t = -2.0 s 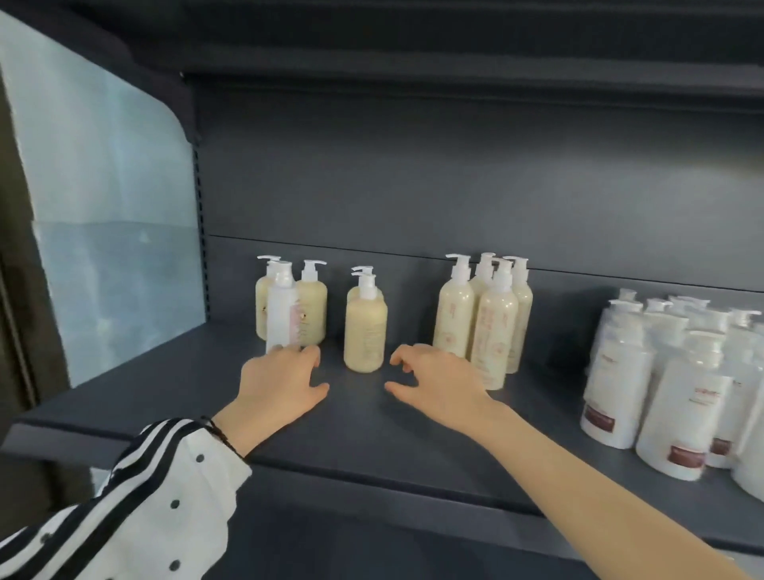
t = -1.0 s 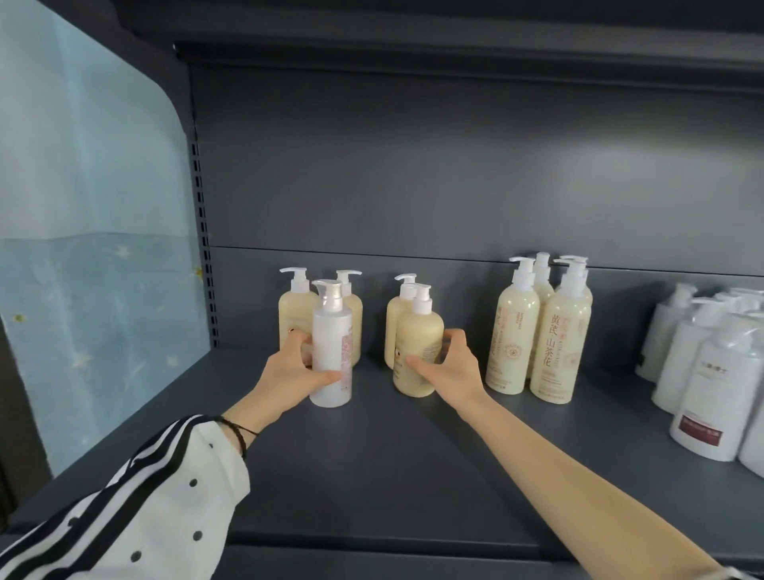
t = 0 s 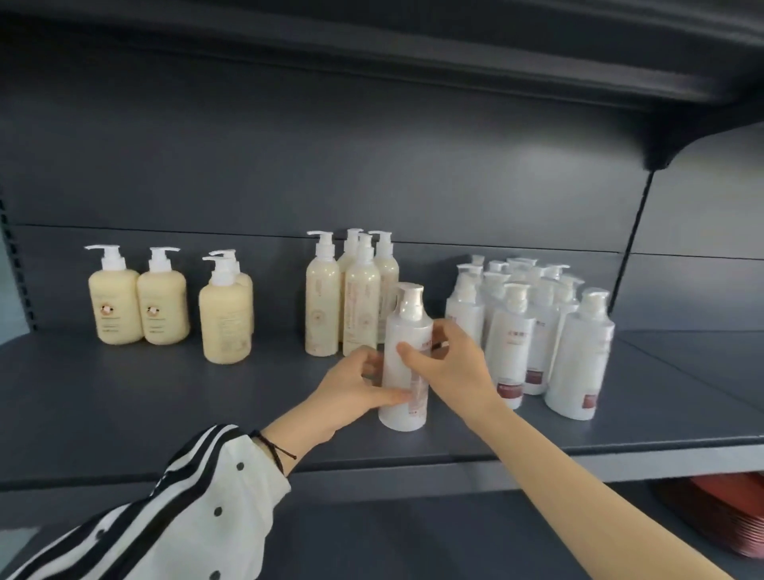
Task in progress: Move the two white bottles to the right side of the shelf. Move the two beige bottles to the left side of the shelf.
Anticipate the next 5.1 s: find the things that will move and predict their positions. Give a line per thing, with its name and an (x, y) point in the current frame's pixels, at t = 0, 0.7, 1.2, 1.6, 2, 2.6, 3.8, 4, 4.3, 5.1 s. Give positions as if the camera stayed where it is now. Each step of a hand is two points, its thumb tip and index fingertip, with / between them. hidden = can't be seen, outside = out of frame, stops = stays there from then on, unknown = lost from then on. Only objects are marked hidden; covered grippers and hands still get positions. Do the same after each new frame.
white pump bottle with maroon label: (406, 361) (549, 365) (543, 369) stops
short beige pump bottle: (226, 317) (226, 317) (226, 317) (226, 317) (226, 317) (222, 318) (98, 321) (92, 320) stops
short beige pump bottle: (242, 291) (242, 291) (242, 291) (242, 291) (242, 291) (242, 291) (242, 291) (240, 304) (255, 308) (182, 323)
left hand: (416, 395)/(394, 366) (564, 398)/(532, 379) (499, 373)/(476, 368) (368, 369)/(351, 354) (210, 362)/(198, 353) (109, 331)/(77, 303) (78, 315)/(93, 314) (75, 290)/(89, 293) (93, 316)/(86, 293) (90, 333)/(87, 294)
right hand: (399, 345)/(417, 331) (548, 361)/(566, 355) (539, 369)/(557, 372) (400, 362)/(399, 346) (279, 360)/(285, 341) (213, 337)/(246, 315) (88, 326)/(111, 308) (199, 287)/(214, 281) (211, 317)/(256, 296) (150, 343)/(178, 315)

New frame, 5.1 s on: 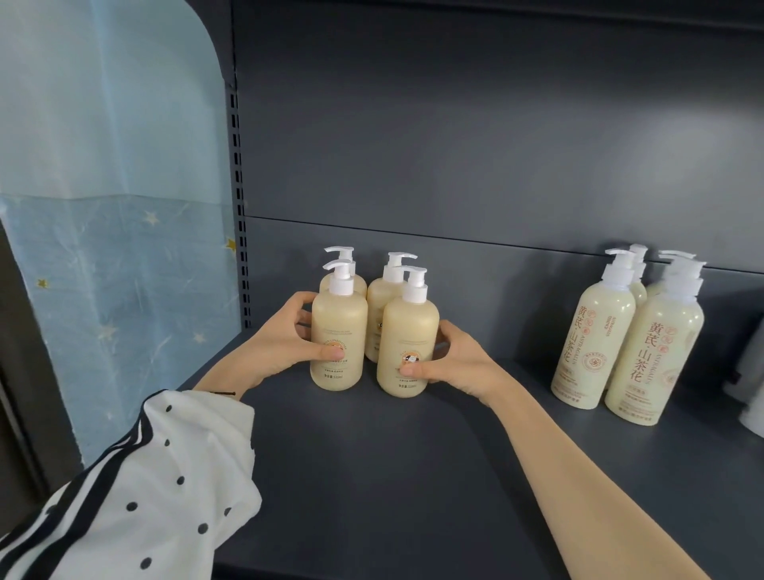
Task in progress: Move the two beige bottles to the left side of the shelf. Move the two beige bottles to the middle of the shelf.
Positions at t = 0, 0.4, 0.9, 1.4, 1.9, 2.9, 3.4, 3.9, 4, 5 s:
short beige pump bottle: (407, 341) (387, 336) stops
tall cream pump bottle: (593, 337) (593, 337) (593, 337) (593, 337) (606, 338) (544, 322) (534, 311) (593, 303) stops
tall cream pump bottle: (654, 350) (654, 350) (654, 350) (654, 350) (656, 350) (562, 327) (539, 316) (541, 299) stops
tall cream pump bottle: (637, 292) (637, 292) (637, 292) (637, 292) (637, 292) (637, 292) (637, 292) (637, 292) (637, 292) (623, 329)
tall cream pump bottle: (676, 321) (676, 321) (676, 321) (676, 321) (676, 321) (676, 321) (676, 321) (676, 321) (676, 321) (661, 334)
left hand: (343, 353)/(329, 303) (338, 349)/(327, 299) (351, 363)/(318, 369) (538, 410)/(517, 363) (606, 379)/(567, 324) (527, 368)/(498, 332) (502, 358)/(473, 316) (499, 341)/(484, 320) (537, 350)/(524, 326) (629, 363)/(589, 338)
right hand: (400, 371)/(413, 335) (377, 367)/(395, 333) (403, 371)/(422, 361) (575, 388)/(589, 366) (640, 372)/(677, 354) (553, 352)/(566, 332) (536, 341)/(542, 318) (575, 344)/(570, 333) (602, 355)/(591, 345) (644, 353)/(662, 330)

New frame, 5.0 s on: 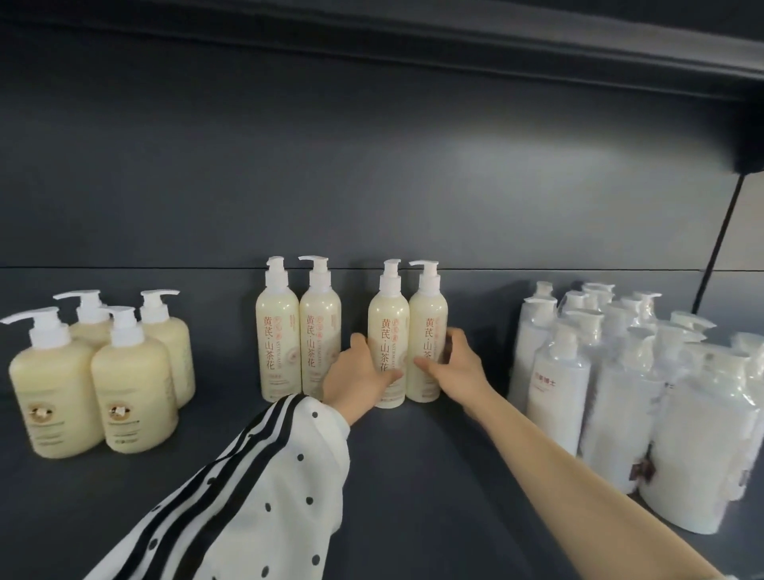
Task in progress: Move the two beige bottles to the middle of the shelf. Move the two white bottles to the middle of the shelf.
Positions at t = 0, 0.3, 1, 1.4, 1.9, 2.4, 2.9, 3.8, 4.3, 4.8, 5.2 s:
tall cream pump bottle: (387, 338) (347, 359) (259, 361) (268, 359) stops
tall cream pump bottle: (426, 337) (389, 355) (315, 358) (316, 355) stops
white pump bottle with maroon label: (557, 392) (557, 392) (557, 392) (557, 392) (557, 392) (557, 392) (557, 392) (594, 443) (490, 409) (435, 346) (437, 339)
white pump bottle with maroon label: (621, 413) (621, 413) (621, 413) (621, 413) (621, 413) (621, 413) (621, 413) (614, 417) (507, 393) (455, 346) (452, 339)
left hand: (401, 369)/(371, 350) (368, 391)/(336, 362) (280, 397)/(242, 372) (285, 393)/(254, 367) (250, 413)/(234, 418) (428, 485)/(408, 429) (580, 456)/(527, 402) (569, 462)/(521, 415) (472, 423)/(423, 396) (419, 384)/(395, 350) (415, 378)/(388, 357)
right hand: (415, 358)/(436, 332) (382, 379)/(404, 349) (306, 381)/(335, 348) (303, 378)/(335, 344) (329, 408)/(354, 375) (471, 464)/(484, 428) (652, 473)/(651, 426) (603, 446)/(610, 414) (490, 426)/(505, 392) (441, 374)/(457, 353) (439, 367)/(449, 346)

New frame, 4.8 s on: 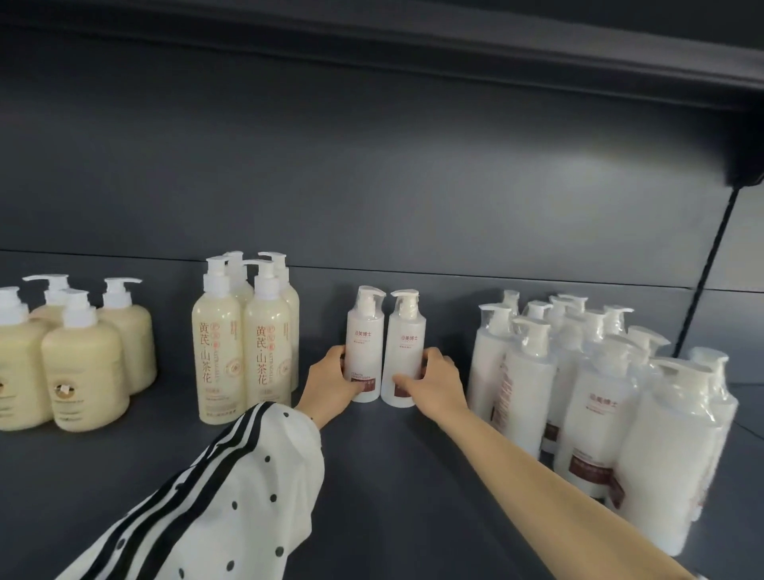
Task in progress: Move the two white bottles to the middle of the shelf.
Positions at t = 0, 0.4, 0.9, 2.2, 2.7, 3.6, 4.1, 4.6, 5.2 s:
white pump bottle with maroon label: (364, 344) (363, 340) (381, 319) stops
white pump bottle with maroon label: (488, 359) (488, 359) (488, 359) (426, 382) (394, 384) (359, 364) (363, 358) stops
white pump bottle with maroon label: (523, 386) (523, 386) (523, 386) (496, 386) (468, 367) (439, 345) (451, 343) stops
left hand: (372, 386)/(354, 351) (370, 380)/(347, 357) (406, 410)/(398, 397) (431, 413)/(414, 374) (398, 415)/(385, 376) (351, 390)/(346, 357) (343, 382)/(331, 363) (463, 489)/(446, 446) (631, 478)/(583, 415)
right hand: (395, 377)/(416, 357) (396, 370)/(411, 351) (438, 414)/(438, 404) (499, 407)/(516, 369) (460, 383)/(487, 352) (430, 358)/(455, 334) (444, 388)/(448, 379) (518, 469)/(518, 447) (684, 501)/(703, 447)

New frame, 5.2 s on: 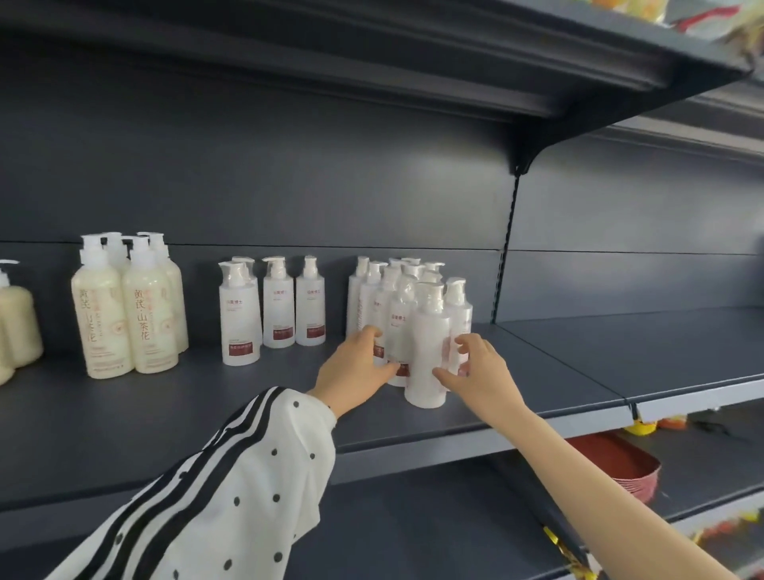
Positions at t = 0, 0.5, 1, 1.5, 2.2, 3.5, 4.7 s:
white pump bottle with maroon label: (427, 350) (426, 347) (408, 351) (341, 345) (317, 315) (316, 305) (316, 305)
white pump bottle with maroon label: (401, 328) (400, 328) (375, 334) (281, 343) (282, 313) (285, 278) (285, 278)
white pump bottle with maroon label: (384, 309) (384, 309) (384, 309) (384, 309) (384, 309) (384, 309) (386, 329)
white pump bottle with maroon label: (457, 319) (457, 319) (457, 319) (457, 319) (457, 319) (457, 319) (435, 338)
left hand: (401, 359)/(383, 329) (407, 357)/(391, 331) (390, 365)/(371, 349) (288, 371)/(278, 344) (287, 332)/(267, 319) (334, 374)/(318, 360) (401, 348)/(374, 319)
right hand: (433, 369)/(452, 339) (413, 369)/(441, 345) (403, 373)/(418, 345) (325, 370)/(352, 338) (306, 337)/(331, 322) (369, 365)/(374, 353) (428, 361)/(443, 342)

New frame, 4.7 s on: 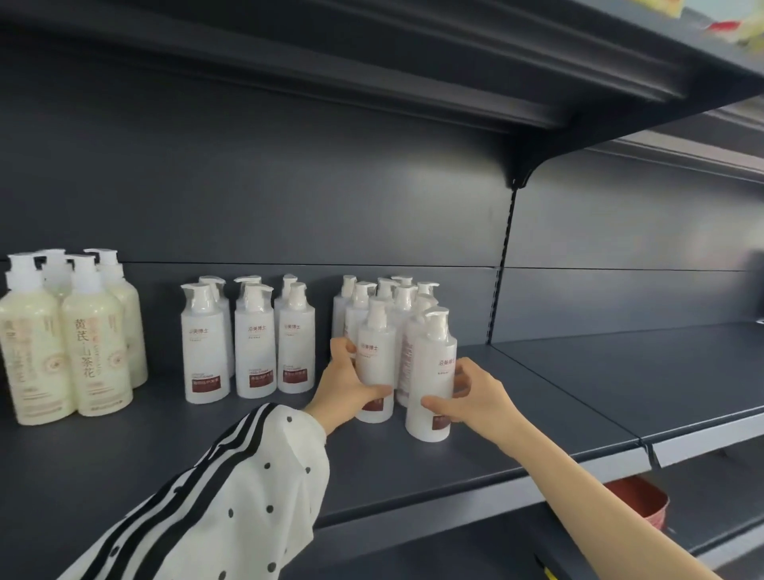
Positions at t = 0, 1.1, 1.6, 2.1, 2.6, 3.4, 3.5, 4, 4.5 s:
white pump bottle with maroon label: (375, 362) (215, 371) (199, 363) stops
white pump bottle with maroon label: (431, 375) (267, 362) (250, 358) stops
white pump bottle with maroon label: (357, 316) (357, 316) (357, 316) (357, 316) (357, 316) (359, 330) (361, 331) (355, 350) (309, 379)
white pump bottle with maroon label: (412, 341) (412, 341) (412, 341) (412, 341) (412, 341) (417, 351) (417, 352) (416, 363) (382, 380)
left hand: (391, 385)/(361, 351) (232, 407)/(193, 378) (216, 401)/(178, 371) (251, 395)/(236, 388) (352, 436)/(340, 399) (372, 358)/(345, 332) (369, 356)/(345, 332) (360, 374)/(346, 359) (319, 404)/(308, 377)
right hand: (423, 402)/(439, 377) (251, 386)/(284, 359) (232, 383)/(269, 359) (260, 382)/(285, 359) (406, 403)/(420, 381) (423, 378)/(425, 344) (424, 376)/(425, 344) (407, 389)/(428, 363) (364, 405)/(392, 371)

